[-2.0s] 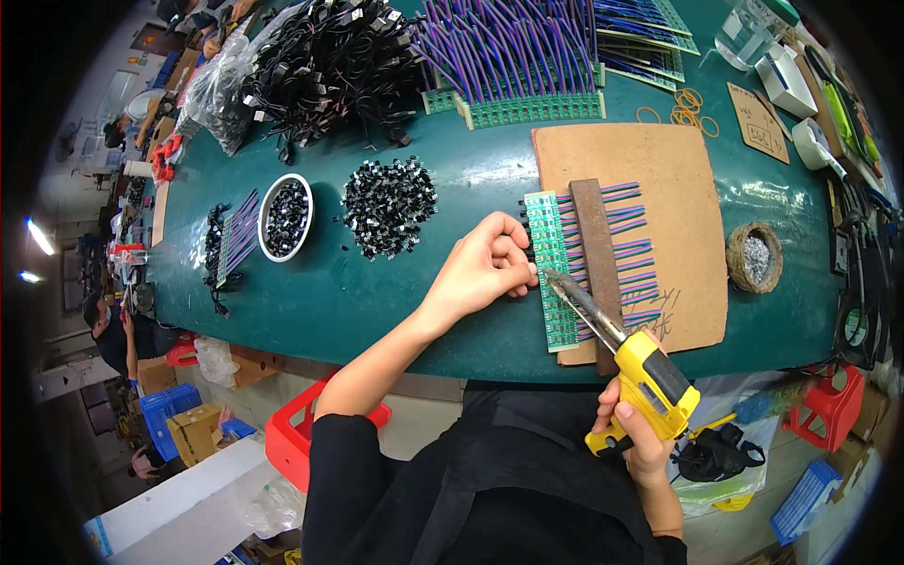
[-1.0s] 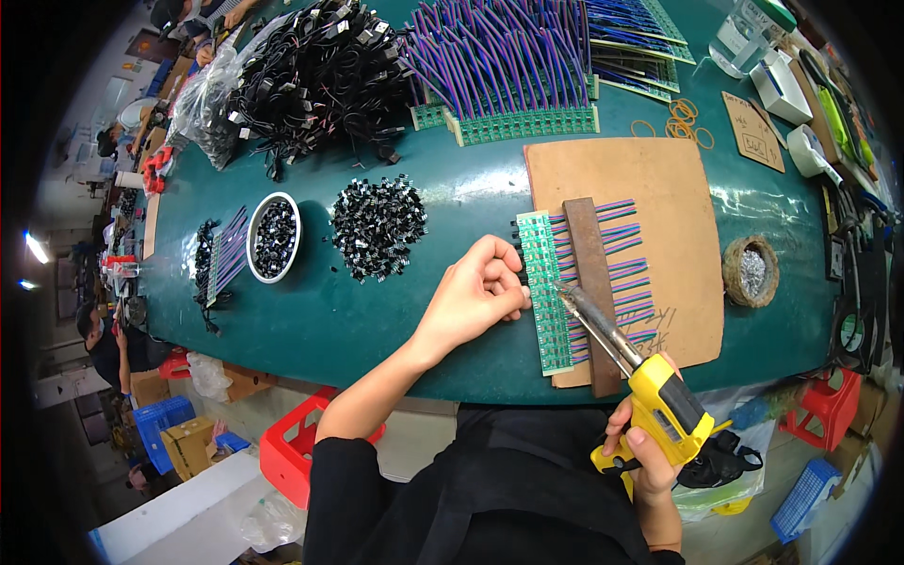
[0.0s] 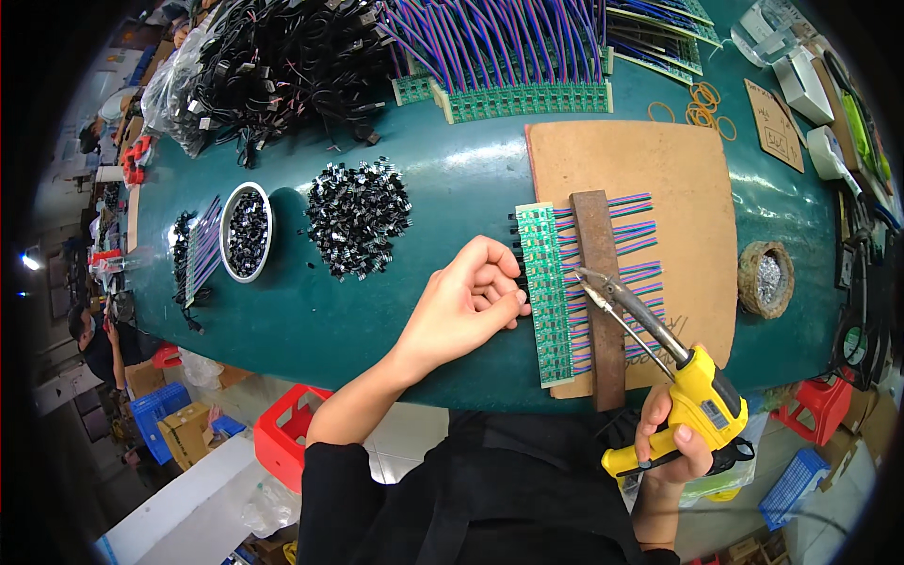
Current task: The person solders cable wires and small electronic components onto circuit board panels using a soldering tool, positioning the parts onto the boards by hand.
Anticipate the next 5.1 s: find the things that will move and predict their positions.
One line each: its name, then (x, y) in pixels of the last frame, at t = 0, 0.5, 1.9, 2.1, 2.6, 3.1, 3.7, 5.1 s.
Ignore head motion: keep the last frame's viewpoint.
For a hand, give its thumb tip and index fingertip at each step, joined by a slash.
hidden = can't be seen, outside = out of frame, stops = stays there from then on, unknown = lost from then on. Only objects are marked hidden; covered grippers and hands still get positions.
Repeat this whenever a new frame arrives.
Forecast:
yellow soldering gun: (695, 384) (720, 355) (720, 353) (711, 365) (671, 388) (676, 384) (708, 393) (756, 320)
left hand: (518, 293)/(510, 274) (518, 297)/(512, 276) (520, 292)/(512, 275) (519, 293)/(511, 275) (521, 295)/(515, 276) (521, 296)/(516, 277) (506, 291)/(500, 277) (529, 277)/(524, 270)
right hand: (684, 426)/(690, 343) (716, 395)/(714, 315) (720, 393)/(712, 315) (705, 409)/(701, 324) (654, 431)/(669, 347) (660, 427)/(676, 343) (698, 410)/(736, 396) (751, 363)/(737, 314)

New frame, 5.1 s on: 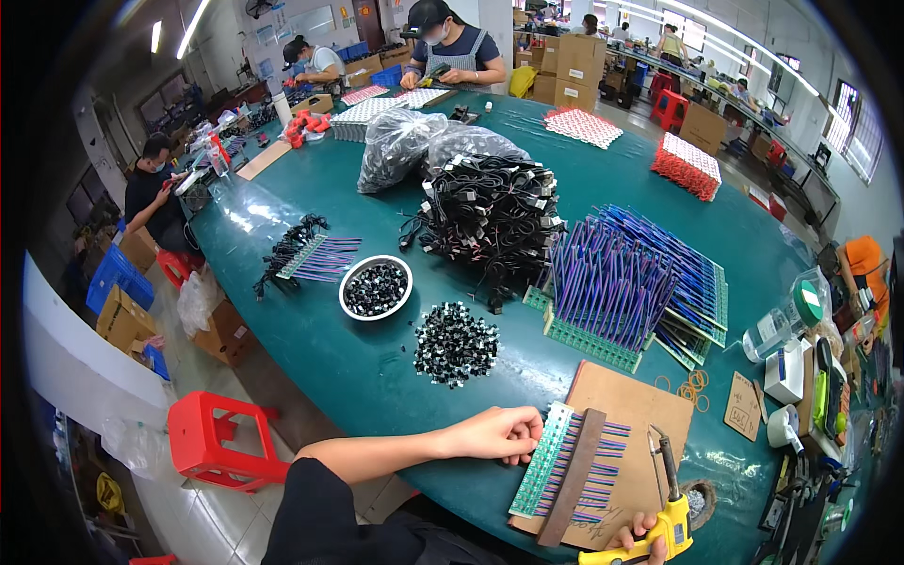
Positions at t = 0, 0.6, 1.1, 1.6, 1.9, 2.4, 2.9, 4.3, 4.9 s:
yellow soldering gun: (674, 520) (674, 513) (677, 512) (678, 508) (679, 501) (676, 500) (676, 498) (643, 547) outside
left hand: (536, 445)/(534, 441) (539, 444)/(535, 441) (504, 402)/(510, 405) (490, 395)/(486, 380) (484, 394)/(484, 375) (489, 395)/(489, 379) (486, 388)/(483, 377) (481, 376)/(486, 369) (495, 392)/(498, 386)
right hand: (663, 547)/(661, 515) (660, 541)/(652, 518) (663, 540)/(657, 515) (647, 540)/(644, 516) (629, 548)/(627, 528) (659, 539)/(656, 510) (668, 534)/(661, 507) outside/(633, 533) outside/(604, 542)

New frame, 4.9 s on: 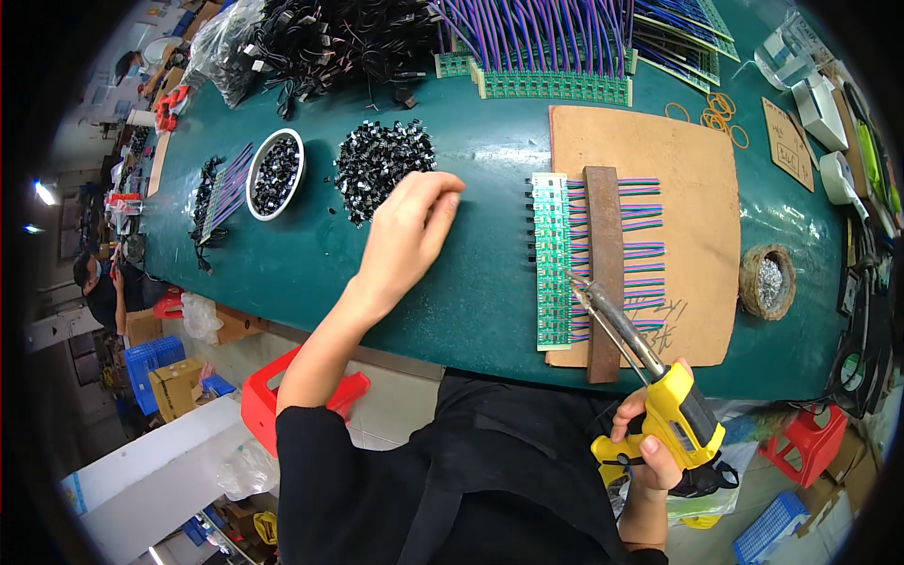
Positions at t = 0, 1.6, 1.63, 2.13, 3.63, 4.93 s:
yellow soldering gun: (672, 398) (641, 387) (641, 387) (642, 391) (643, 391) (745, 405)
left hand: (453, 201)/(454, 191) (534, 271)/(522, 244) stops
right hand: (648, 439)/(675, 354) (617, 423)/(645, 353) (615, 423)/(646, 353) (613, 428)/(644, 354) (614, 428)/(649, 355) (717, 411)/(765, 394)

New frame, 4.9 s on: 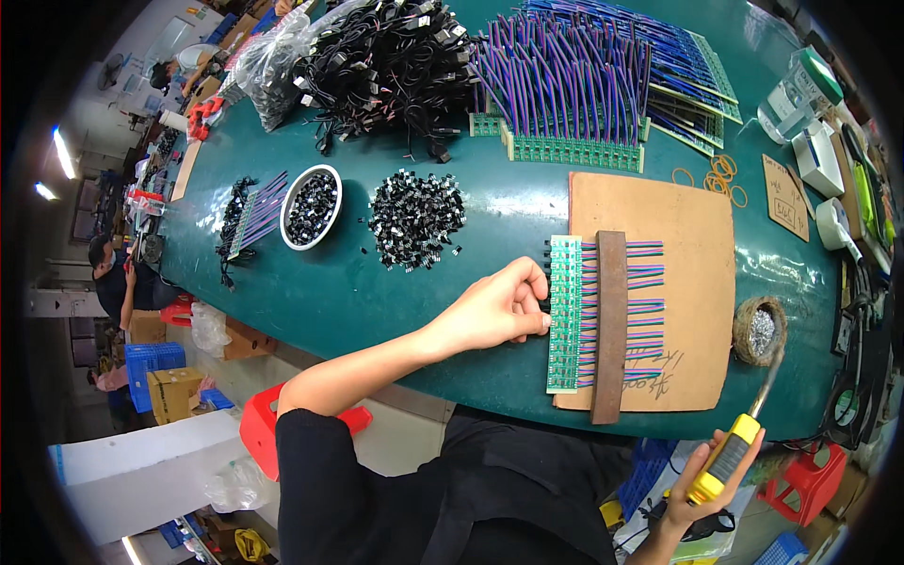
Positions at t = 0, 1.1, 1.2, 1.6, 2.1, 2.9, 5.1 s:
yellow soldering gun: (737, 441) (725, 426) (722, 431) (708, 428) (707, 422) (670, 432) (639, 433)
left hand: (548, 322)/(537, 298) (561, 268)/(553, 264) (561, 272)/(555, 272) (465, 245)/(467, 232) (486, 249)/(488, 241) (544, 312)/(546, 294) (547, 322)/(544, 298)
right hand: (710, 448)/(756, 430) (690, 461)/(705, 413) (687, 465)/(697, 421) (675, 460)/(685, 417) (666, 444)/(673, 410) (645, 466)/(668, 400) (611, 466)/(644, 403)

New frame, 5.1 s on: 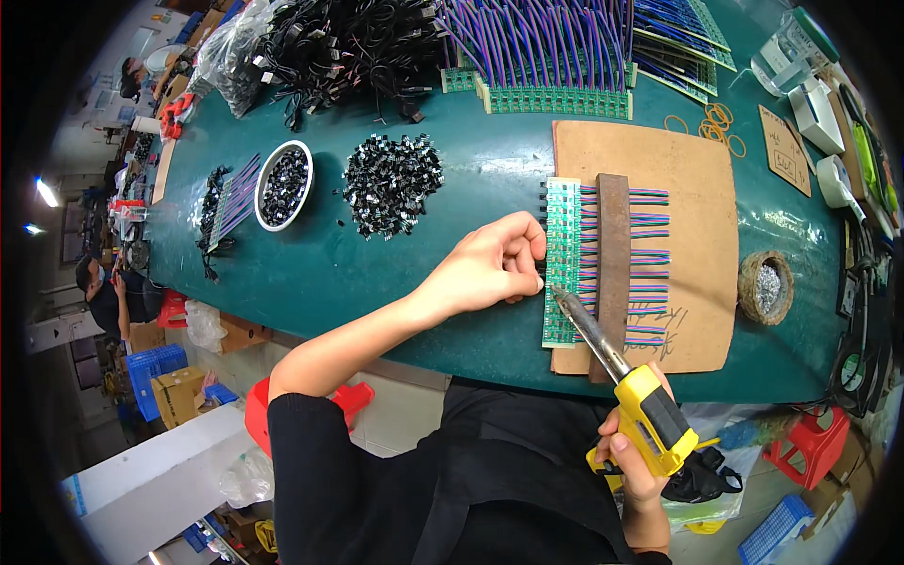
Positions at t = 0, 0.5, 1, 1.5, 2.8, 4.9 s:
yellow soldering gun: (643, 400) (665, 404) (682, 401) (680, 402) (645, 404) (739, 416)
left hand: (539, 285)/(534, 259) (540, 285)/(534, 257) (476, 248)/(478, 236) (442, 206)/(439, 201) (539, 297)/(532, 278) (541, 298)/(533, 280)
right hand: (615, 436)/(646, 367) (632, 438)/(670, 368) (653, 435)/(686, 368) (650, 436)/(686, 367) (615, 443)/(644, 372) (702, 428)/(753, 392)

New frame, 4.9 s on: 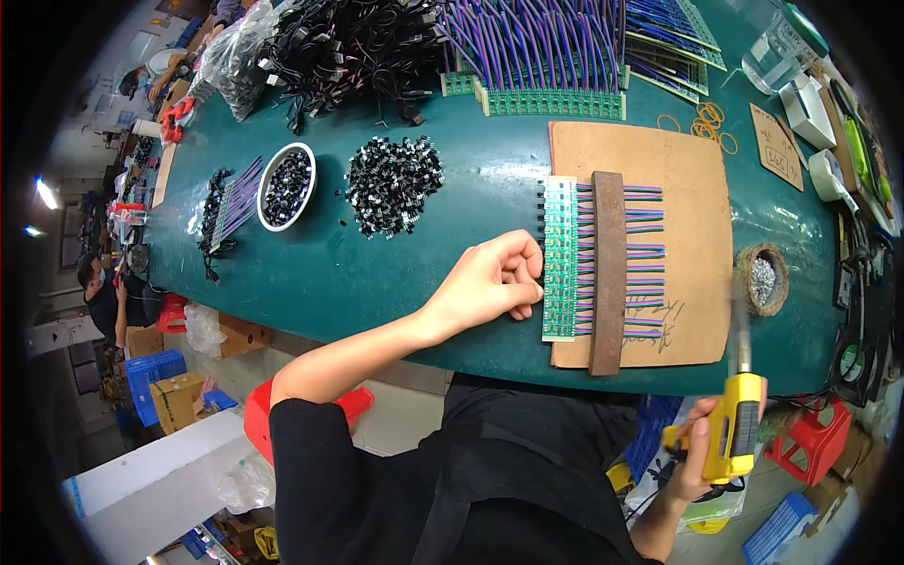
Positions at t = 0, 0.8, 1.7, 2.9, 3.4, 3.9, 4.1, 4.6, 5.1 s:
yellow soldering gun: (739, 405) (752, 382) (680, 397) (647, 406) (643, 412) (673, 402) (681, 398) (681, 370) (678, 374)
small black electronic component: hidden hidden (521, 276) (542, 303) hidden hidden hidden hidden hidden
left hand: (539, 293)/(531, 276) (438, 198)/(425, 190) (514, 277)/(516, 270) (539, 301)/(526, 273) unknown
right hand: (702, 418)/(752, 381) (714, 407)/(726, 380) (652, 435)/(684, 362) (621, 444)/(649, 372) (616, 450)/(642, 381) (645, 440)/(673, 369) (655, 432)/(673, 369) (651, 418)/(652, 394) (648, 421)/(651, 392)

